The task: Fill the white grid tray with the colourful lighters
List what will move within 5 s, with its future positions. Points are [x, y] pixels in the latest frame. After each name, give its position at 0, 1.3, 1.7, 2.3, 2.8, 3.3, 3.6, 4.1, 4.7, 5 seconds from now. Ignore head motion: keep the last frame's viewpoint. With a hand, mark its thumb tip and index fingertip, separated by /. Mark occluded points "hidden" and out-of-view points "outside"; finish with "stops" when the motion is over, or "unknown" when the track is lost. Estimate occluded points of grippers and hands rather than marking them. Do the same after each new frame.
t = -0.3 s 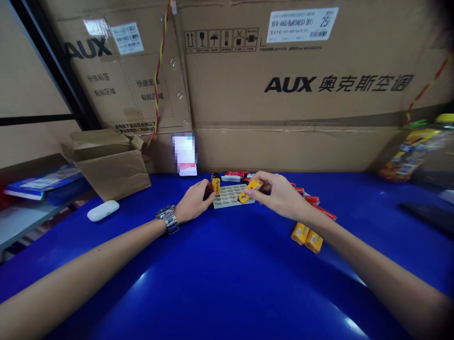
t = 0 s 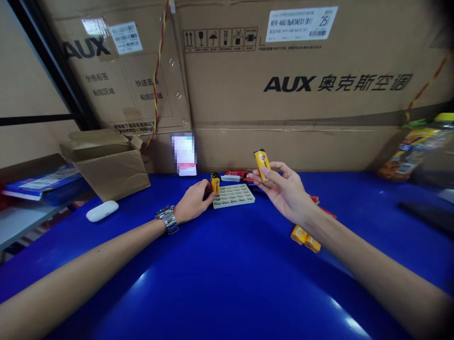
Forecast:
yellow lighter: [263, 165] [266, 191] [266, 191] [265, 191] [259, 197] [240, 199] [217, 185] stops
yellow lighter: [300, 234] [300, 234] [300, 234] [300, 234] [300, 234] [300, 234] [300, 234] [300, 234] [287, 219] [280, 214]
left hand: [215, 192]/[212, 193] [215, 192]/[212, 194] [215, 192]/[212, 194] [214, 193]/[211, 191] [231, 201]/[230, 202] [233, 196]/[230, 194] [214, 181]/[212, 179] [214, 184]/[214, 183] [215, 193]/[211, 195] [214, 193]/[211, 195]
right hand: [261, 169]/[268, 168] [264, 176]/[266, 194] [264, 177]/[265, 195] [263, 177]/[264, 196] [261, 173]/[255, 204] [247, 182]/[238, 209] [255, 177]/[250, 191] [252, 183]/[258, 195] [282, 213]/[279, 215] [270, 205]/[277, 203]

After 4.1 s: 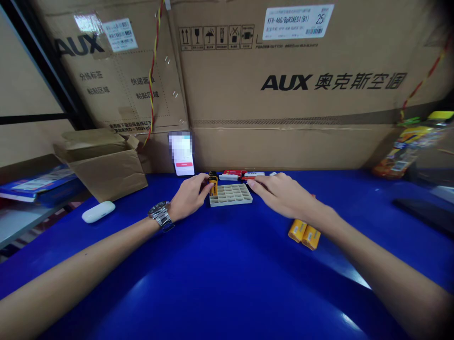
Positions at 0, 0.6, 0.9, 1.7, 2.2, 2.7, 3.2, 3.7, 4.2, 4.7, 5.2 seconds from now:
yellow lighter: [298, 230] [285, 218] [278, 212] [254, 181] [264, 177] [260, 184] [263, 191] [262, 191] [262, 191] [263, 191] [246, 206]
left hand: [212, 184]/[212, 182] [212, 192]/[209, 194] [212, 193]/[209, 194] [212, 193]/[209, 195] [212, 192]/[208, 195] [212, 192]/[208, 194] [212, 192]/[208, 195] [213, 192]/[208, 195] [212, 192]/[208, 195] [211, 189]/[205, 189] [243, 208]/[237, 205]
right hand: [250, 182]/[256, 194] [280, 211]/[276, 214] [268, 204]/[275, 202] [256, 179]/[255, 174] [269, 156]/[265, 161] [263, 161]/[254, 185] [259, 176]/[263, 197] [257, 174]/[262, 198] [258, 178]/[262, 197] [259, 177]/[263, 197] [246, 178]/[236, 208]

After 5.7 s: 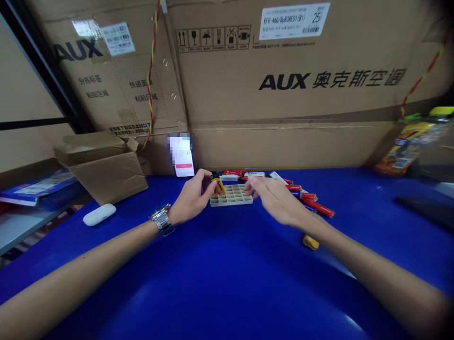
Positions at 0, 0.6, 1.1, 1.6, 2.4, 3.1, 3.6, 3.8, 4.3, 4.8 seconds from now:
yellow lighter: [311, 240] [311, 240] [302, 241] [282, 215] [256, 181] [258, 191] [257, 193] [256, 194] stops
left hand: [216, 183]/[214, 180] [207, 183]/[209, 179] [208, 186]/[206, 189] [213, 195]/[206, 196] stops
right hand: [249, 177]/[244, 193] [260, 195]/[274, 204] [298, 239]/[298, 235] [265, 220]/[266, 223] [252, 179]/[253, 181] [240, 192]/[255, 199] [238, 191]/[254, 200] [238, 196]/[250, 201] [239, 199]/[250, 202] [235, 199]/[248, 201]

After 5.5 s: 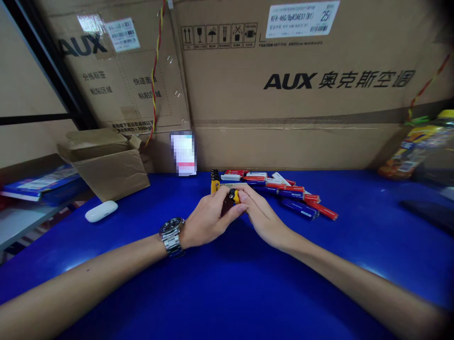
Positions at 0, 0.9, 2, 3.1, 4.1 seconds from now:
yellow lighter: [235, 196] [213, 189] [214, 190] stops
dark blue lighter: [267, 191] [265, 188] [258, 180] [265, 189] [264, 189]
left hand: [243, 205]/[237, 201] [212, 188]/[213, 177] [219, 197]/[212, 173] [220, 200]/[215, 177] [220, 201]/[216, 177]
right hand: [238, 193]/[224, 191] [260, 175]/[262, 193] [256, 178]/[257, 178] [253, 189]/[254, 193] [250, 186]/[256, 194]

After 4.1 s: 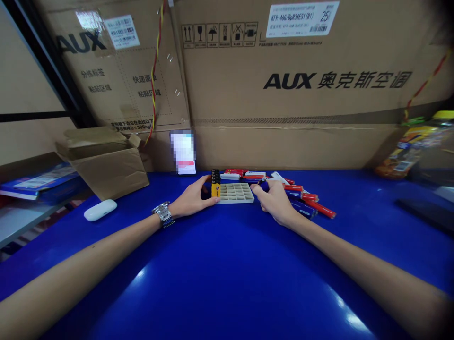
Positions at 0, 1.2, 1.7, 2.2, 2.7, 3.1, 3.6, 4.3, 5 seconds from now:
white grid tray: [233, 194] [248, 212] [249, 212] [248, 212] [240, 198] stops
yellow lighter: [216, 190] [228, 206] [228, 207] [228, 206] [223, 196] stops
dark blue lighter: [264, 187] [241, 189] [239, 190] [238, 190] [228, 181] stops
dark blue lighter: hidden hidden hidden hidden [278, 193] [276, 191] [262, 181] [259, 181] [270, 185]
left hand: [220, 199]/[216, 176] [232, 219]/[229, 186] [231, 220]/[229, 187] [232, 218]/[230, 187] [229, 207]/[222, 180] stops
right hand: [250, 184]/[256, 192] [245, 185]/[244, 181] [241, 188]/[241, 189] [242, 188]/[242, 194] [275, 194]/[276, 187] [274, 187]/[273, 186] [256, 173]/[261, 179] [252, 178]/[258, 179] [269, 171]/[268, 186]

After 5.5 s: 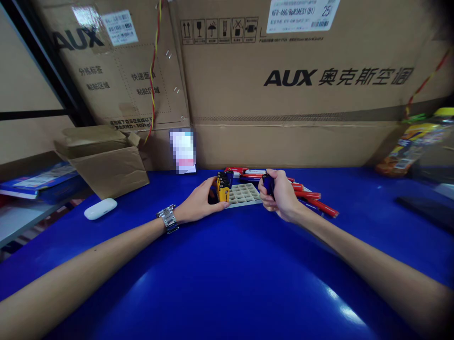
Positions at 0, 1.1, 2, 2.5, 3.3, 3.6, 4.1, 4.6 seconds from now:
dark blue lighter: [268, 184] [263, 182] [238, 186] [235, 187] [230, 179] stops
dark blue lighter: [304, 209] [304, 209] [304, 209] [304, 209] [267, 177] [268, 161] [257, 173] [258, 179]
left hand: [229, 204]/[223, 177] [231, 210]/[229, 180] [232, 212]/[229, 183] [232, 211]/[230, 183] [227, 201]/[223, 177] [227, 201]/[222, 176] [224, 193]/[215, 178] [263, 179]/[260, 178]
right hand: [265, 170]/[267, 187] [260, 168]/[260, 175] [244, 182]/[243, 188] [265, 166]/[273, 185] [262, 176]/[260, 178] [264, 169]/[269, 167] [251, 182]/[253, 178] [259, 196]/[265, 197]

